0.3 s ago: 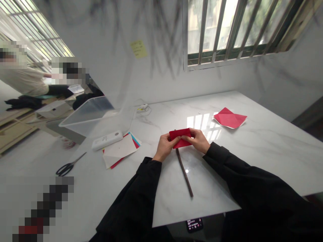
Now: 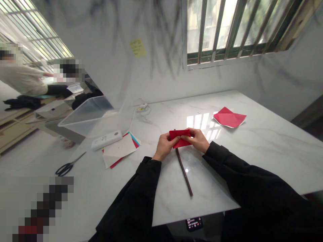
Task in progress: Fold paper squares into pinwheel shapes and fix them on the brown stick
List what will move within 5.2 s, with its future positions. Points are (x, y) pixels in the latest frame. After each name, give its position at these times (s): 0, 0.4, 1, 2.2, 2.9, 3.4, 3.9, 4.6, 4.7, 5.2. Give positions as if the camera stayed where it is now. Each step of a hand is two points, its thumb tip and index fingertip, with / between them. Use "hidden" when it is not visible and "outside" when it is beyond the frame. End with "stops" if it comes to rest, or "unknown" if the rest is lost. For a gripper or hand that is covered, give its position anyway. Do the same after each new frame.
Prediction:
red paper square with a pinhole: (180, 138) (180, 138) (189, 126) (190, 129) (188, 131) (190, 128) (181, 119) stops
brown stick: (182, 167) (182, 167) (182, 167) (169, 153) (170, 155) (171, 153) (167, 145) stops
left hand: (182, 136)/(180, 134) (182, 136)/(180, 134) (177, 134)/(175, 131) (181, 141)/(181, 134) (182, 142)/(183, 136) (182, 141)/(183, 135) (175, 134)/(174, 130) stops
right hand: (181, 137)/(181, 136) (180, 136)/(181, 135) (189, 127)/(188, 124) (188, 129)/(188, 129) (188, 131)/(187, 127) (190, 128)/(189, 124) (194, 124)/(195, 115) (192, 128)/(190, 125) (197, 124)/(197, 119) (187, 143)/(184, 145)

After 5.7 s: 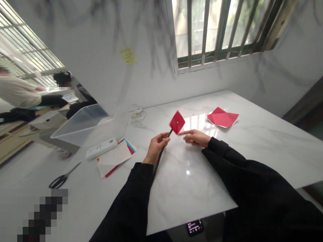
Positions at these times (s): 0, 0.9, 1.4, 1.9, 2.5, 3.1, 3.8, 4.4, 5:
right hand: (184, 142)/(182, 140) (189, 171)/(181, 176) (186, 129)/(187, 127) (184, 133)/(184, 131) (187, 162)/(183, 166) (191, 128)/(200, 113) (187, 151)/(184, 152) (187, 145)/(184, 146) (199, 130)/(195, 125)

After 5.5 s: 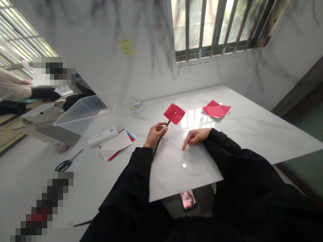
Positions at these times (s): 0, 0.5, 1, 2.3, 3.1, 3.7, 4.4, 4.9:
red paper square with a pinhole: (175, 114) (171, 109) (171, 108) (159, 120) (161, 123) (162, 124) (163, 123) (169, 120)
brown stick: (159, 141) (161, 140) (161, 139) (172, 153) (165, 158) (165, 159) (162, 159) (165, 155)
small metal pin: (175, 113) (171, 109) (170, 108) (159, 120) (162, 123) (163, 124) hidden hidden
left hand: (169, 128)/(168, 125) (167, 125)/(167, 124) (167, 123)/(166, 123) (157, 120)/(159, 122) (159, 119)/(162, 122) (159, 119)/(162, 124) (160, 121)/(161, 125) (162, 124)/(159, 122)
right hand: (188, 140)/(183, 140) (177, 130)/(177, 132) (161, 139)/(167, 143) (165, 126)/(164, 128) (166, 125)/(167, 125) (167, 126)/(167, 126) (168, 126)/(169, 125) (172, 122)/(175, 122)

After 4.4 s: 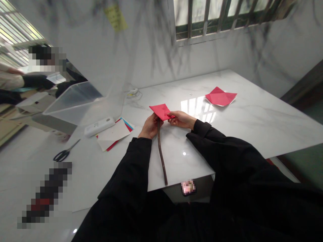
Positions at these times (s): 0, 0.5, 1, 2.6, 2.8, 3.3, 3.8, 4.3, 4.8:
red paper square with a pinhole: (161, 112) (168, 109) (163, 111) (160, 114) (160, 114) (162, 115) (166, 114) (165, 113) (166, 110)
left hand: (159, 110)/(159, 114) (160, 113)/(157, 110) (160, 113)/(156, 107) (152, 114)/(151, 110) (153, 115)/(151, 110) (154, 116)/(154, 111) (157, 114)/(156, 111) (157, 114)/(154, 111) (164, 117)/(157, 110)
right hand: (167, 115)/(168, 114) (172, 111)/(174, 111) (169, 113)/(173, 116) (179, 118)/(178, 117) (179, 119)/(178, 119) (189, 102)/(187, 103) unknown

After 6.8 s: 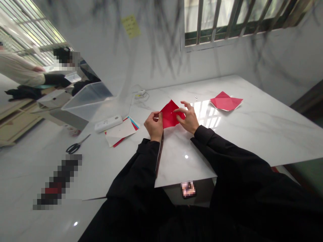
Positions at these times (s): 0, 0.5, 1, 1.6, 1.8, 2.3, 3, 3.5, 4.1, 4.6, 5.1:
red paper square with a pinhole: (171, 114) (171, 113) (168, 115) (167, 117) (167, 117) (164, 116) (166, 116) (119, 101) (124, 129) (121, 128) (120, 130)
left hand: (161, 112)/(161, 114) (161, 111)/(160, 113) (156, 112)/(157, 117) (154, 111)/(155, 119) (154, 110)/(155, 119) (151, 109)/(153, 119) (157, 111)/(159, 112) (119, 106)/(120, 96) (135, 133)/(133, 128) (135, 128)/(131, 123) (162, 113)/(162, 121)
right hand: (178, 115)/(175, 112) (184, 115)/(178, 105) (182, 115)/(177, 107) (179, 115)/(176, 109) (178, 115)/(175, 110) (176, 119)/(174, 111) (176, 118)/(175, 109) (178, 116)/(177, 108) (177, 118)/(175, 113) stops

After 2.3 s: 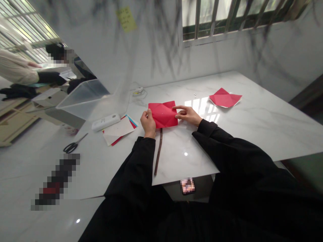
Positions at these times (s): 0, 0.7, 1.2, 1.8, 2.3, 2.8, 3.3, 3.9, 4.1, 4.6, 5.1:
red paper square with a pinhole: (163, 114) (164, 114) (116, 99) (122, 128) (120, 126) (118, 129) stops
creased red paper square: (225, 98) (225, 98) (225, 98) (225, 98) (225, 98) (225, 98) (225, 98) (224, 98) (225, 97) (222, 99) (220, 102)
left hand: (149, 107)/(151, 117) (156, 109)/(158, 110) (116, 104)/(117, 94) (133, 132)/(132, 127) (133, 126)/(130, 121) (161, 111)/(161, 120) (158, 115)/(156, 125) stops
right hand: (175, 117)/(172, 109) (175, 116)/(174, 107) (177, 114)/(176, 106) (176, 116)/(174, 111) (175, 114)/(173, 112) (176, 113)/(174, 112) (203, 96)/(203, 91) (220, 105)/(220, 103) (223, 104)/(222, 103) (222, 103)/(221, 107) (222, 104)/(223, 104)

